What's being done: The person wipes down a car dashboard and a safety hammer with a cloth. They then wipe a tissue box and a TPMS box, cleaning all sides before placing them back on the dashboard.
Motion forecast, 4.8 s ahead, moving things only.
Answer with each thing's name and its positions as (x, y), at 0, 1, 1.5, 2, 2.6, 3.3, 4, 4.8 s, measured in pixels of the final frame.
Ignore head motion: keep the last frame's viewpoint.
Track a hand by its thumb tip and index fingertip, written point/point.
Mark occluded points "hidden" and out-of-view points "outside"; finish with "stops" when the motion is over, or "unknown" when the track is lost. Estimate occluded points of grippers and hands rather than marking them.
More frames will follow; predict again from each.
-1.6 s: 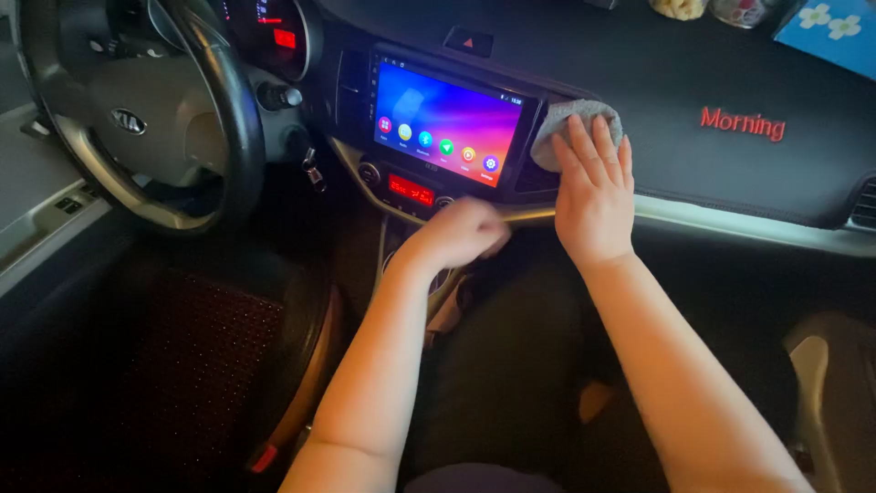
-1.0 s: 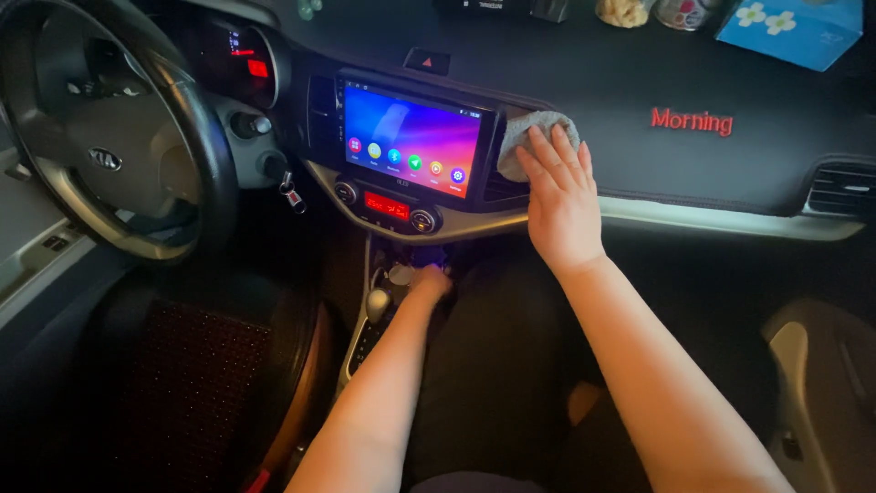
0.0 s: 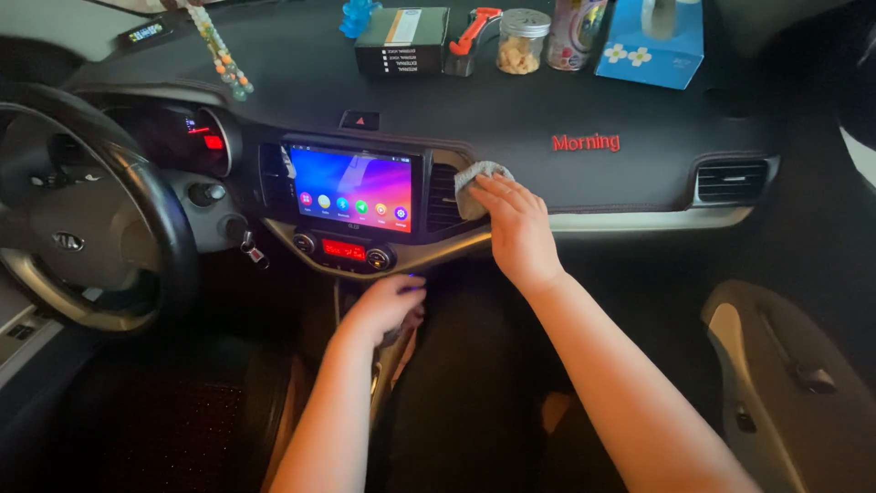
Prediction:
grey cleaning cloth: (479, 186) (529, 146) (552, 133) (580, 108) (581, 118) (585, 122) (637, 177) (747, 182)
red safety hammer: (474, 29) (474, 29) (474, 29) (474, 29) (480, 28) (487, 123) (611, 164) (682, 174)
black hammer holder bracket: (464, 49) (464, 49) (464, 49) (464, 49) (475, 36) (493, 133) (597, 172) (642, 169)
left hand: (418, 299)/(414, 286) (511, 212)/(509, 179) (527, 183)/(519, 141) (491, 87)/(474, 43) (474, 61)/(471, 56) (492, 168)/(474, 170) (594, 263)/(576, 203) (597, 264)/(598, 208)
right hand: (494, 210)/(476, 187) (533, 190)/(526, 147) (541, 178)/(543, 133) (559, 146)/(572, 107) (568, 154)/(573, 118) (581, 154)/(581, 120) (637, 224)/(644, 183) (723, 193)/(744, 156)

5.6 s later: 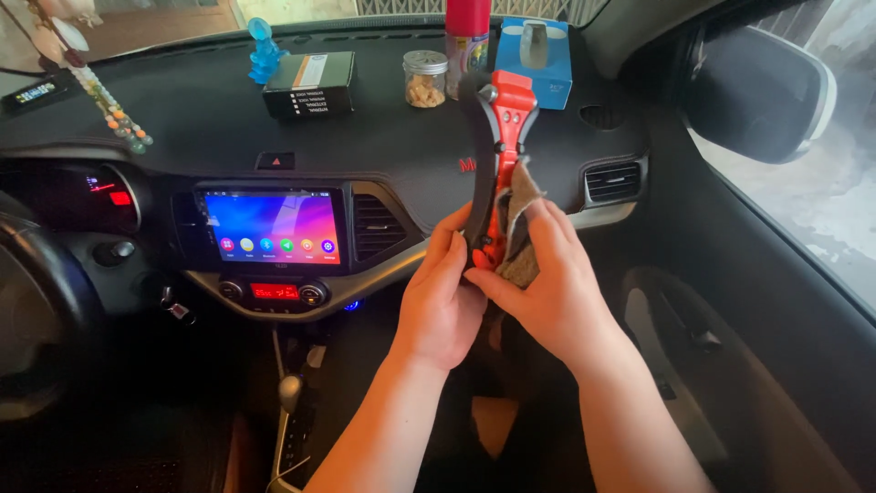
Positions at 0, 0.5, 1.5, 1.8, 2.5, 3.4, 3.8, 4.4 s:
grey cleaning cloth: (520, 219) (502, 214) (526, 232) (518, 239) (499, 257) (507, 192) (509, 189) (519, 122)
red safety hammer: (504, 162) (492, 155) (525, 166) (521, 169) (464, 215) (455, 226) (457, 225) (461, 216)
black hammer holder bracket: (483, 164) (470, 159) (446, 179) (420, 173) (453, 156) (478, 171) (478, 176) (489, 185)
left hand: (452, 234)/(483, 202) (458, 239)/(470, 203) (415, 222)/(443, 213) (426, 226)/(433, 200) (447, 223)/(463, 196) (468, 248)/(469, 213) (472, 252)/(475, 221) (480, 257)/(477, 219)
right hand: (477, 274)/(525, 198) (478, 262)/(497, 234) (556, 222)/(534, 200) (544, 228)/(533, 199) (500, 270)/(505, 263) (510, 236)/(481, 213) (528, 241)/(505, 223) (543, 199)/(514, 155)

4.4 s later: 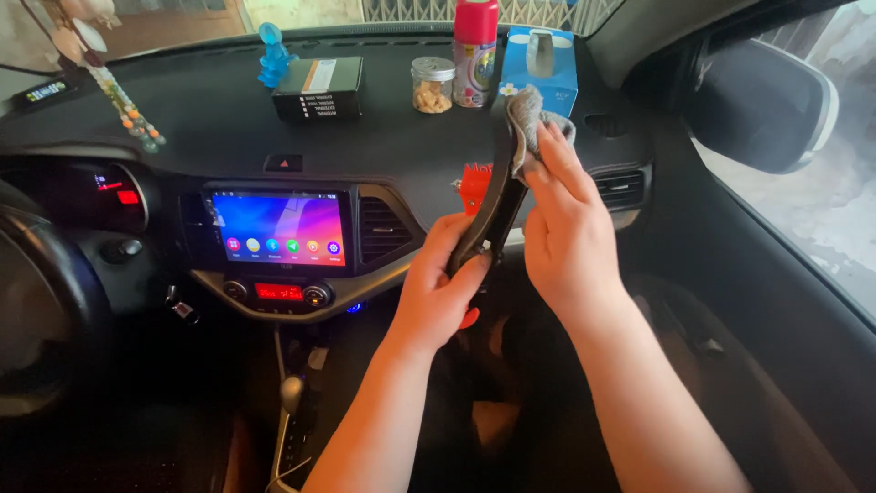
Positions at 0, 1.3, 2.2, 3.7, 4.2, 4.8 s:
grey cleaning cloth: (534, 127) (497, 223) (553, 186) (469, 220) (470, 217) (542, 189)
red safety hammer: (474, 219) (458, 224) (475, 248) (459, 255) (457, 257) (451, 258)
black hammer holder bracket: (502, 189) (476, 186) (496, 186) (481, 172) (493, 167) (477, 186)
left hand: (490, 260)/(488, 222) (475, 255)/(472, 216) (509, 263)/(509, 233) (482, 256)/(469, 211) (485, 259)/(477, 221) (466, 240)/(469, 194)
right hand: (555, 204)/(528, 160) (513, 260)/(496, 232) (550, 206)/(560, 189) (503, 248)/(491, 231) (507, 262)/(476, 239) (545, 227)/(543, 193)

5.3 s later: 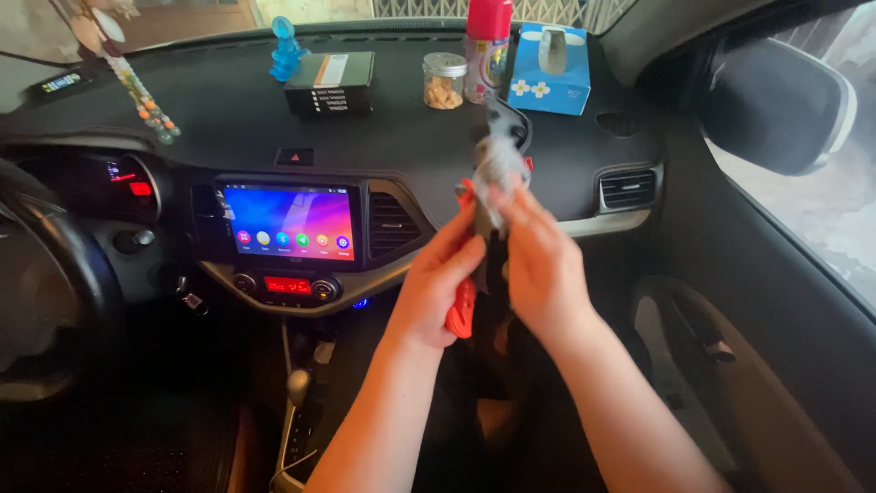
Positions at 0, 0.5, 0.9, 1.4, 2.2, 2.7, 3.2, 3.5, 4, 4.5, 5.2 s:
grey cleaning cloth: (498, 171) (552, 216) (551, 189) (523, 170) (508, 191) (488, 217) (482, 237) (502, 233) (551, 258) (556, 247) (549, 238)
red safety hammer: (464, 257) (463, 250) (483, 259) (484, 259) (476, 256) (461, 253) (454, 246) (471, 253) (476, 257) (476, 246) (512, 228)
black hammer holder bracket: (498, 185) (489, 203) (512, 215) (503, 228) (494, 240) (487, 223) (478, 206) (499, 220) (516, 249) (532, 247) (527, 244)
left hand: (477, 240)/(483, 201) (498, 252)/(479, 205) (524, 280)/(502, 211) (517, 275)/(498, 207) (514, 274)/(497, 206) (489, 252)/(470, 201) (490, 248)/(457, 186) (503, 253)/(478, 184) (503, 264)/(461, 181) (504, 251)/(489, 194) (524, 234)/(511, 208)
right hand: (521, 235)/(494, 195) (560, 230)/(552, 201) (515, 231)/(556, 183) (517, 220)/(519, 181) (515, 233)/(506, 201) (520, 263)/(495, 223) (520, 285)/(488, 225) (527, 278)/(508, 220) (571, 215)/(551, 208) (555, 217)/(546, 212) (532, 226)/(532, 207)

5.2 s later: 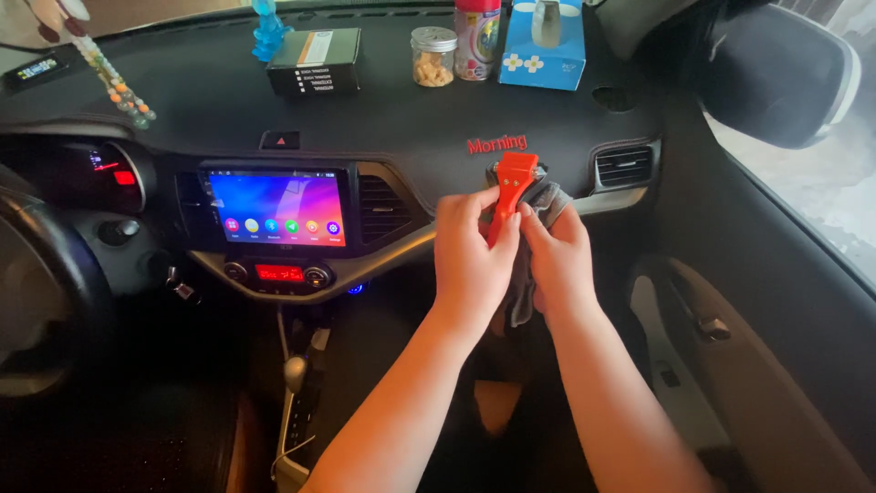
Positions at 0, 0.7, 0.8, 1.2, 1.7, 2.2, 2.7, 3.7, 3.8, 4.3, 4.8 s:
grey cleaning cloth: (542, 219) (544, 218) (557, 218) (551, 219) (543, 222) (469, 219) (475, 219) (461, 205) (452, 226) (458, 214) (485, 92)
red safety hammer: (504, 210) (514, 218) (520, 221) (514, 226) (503, 225) (440, 192) (445, 204) hidden hidden hidden (365, 88)
black hammer holder bracket: (520, 226) (519, 232) (519, 229) (513, 230) (514, 229) (453, 185) (460, 209) (471, 220) (456, 208) (461, 220) (383, 104)
left hand: (515, 215)/(502, 189) (513, 230)/(500, 200) (524, 243)/(506, 190) (514, 238)/(499, 199) (517, 245)/(504, 204) (443, 201)/(456, 180) (460, 201)/(461, 174) (452, 205)/(474, 194) (431, 202)/(456, 193) (446, 201)/(469, 187) (394, 130)/(356, 73)
right hand: (525, 207)/(525, 188) (517, 210)/(525, 188) (529, 205)/(534, 179) (521, 209)/(529, 188) (520, 202)/(524, 180) (502, 261)/(471, 222) (510, 251)/(481, 221) (513, 266)/(464, 221) (502, 277)/(456, 240) (506, 260)/(456, 221) (513, 126)/(491, 90)

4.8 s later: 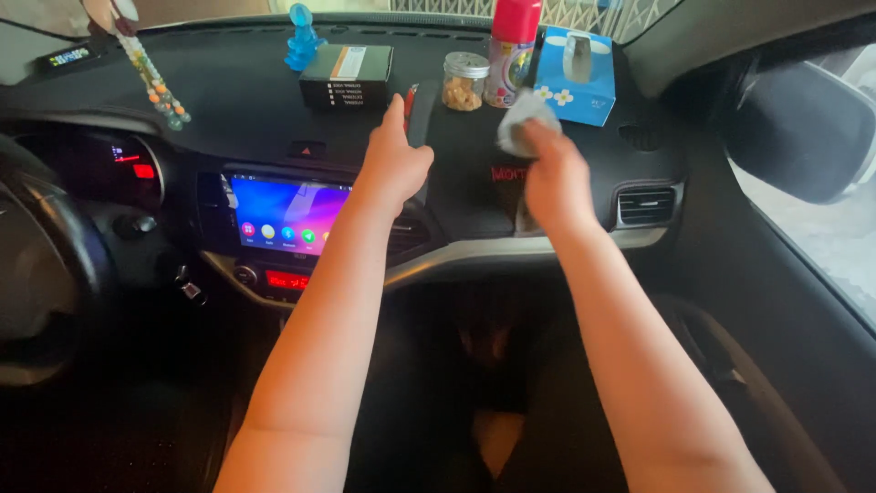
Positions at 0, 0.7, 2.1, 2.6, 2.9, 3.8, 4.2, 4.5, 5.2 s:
grey cleaning cloth: (526, 126) (585, 135) (561, 114) (604, 85) (596, 97) (643, 129) (598, 141) (595, 130) (559, 188)
red safety hammer: (409, 110) (425, 71) (423, 89) stops
black hammer holder bracket: (423, 126) hidden (420, 107) stops
blue tissue box: (575, 74) (605, 71) (607, 71) (600, 66) (609, 74) (579, 126) (570, 126) (564, 136) (529, 131)
left hand: (431, 153)/(400, 94) (442, 91)/(433, 89) (480, 165)/(472, 130) (485, 163)/(474, 125) (534, 132)/(531, 103) (556, 137)/(537, 96) (543, 140)/(520, 100) (539, 158)/(522, 113) (505, 152)/(481, 108)
right hand: (549, 161)/(532, 124) (561, 165)/(573, 134) (547, 132)/(549, 119) (598, 92)/(616, 67) (586, 115)/(617, 82) (606, 141)/(642, 125) (604, 160)/(608, 133) (597, 159)/(599, 125) (579, 207)/(573, 177)

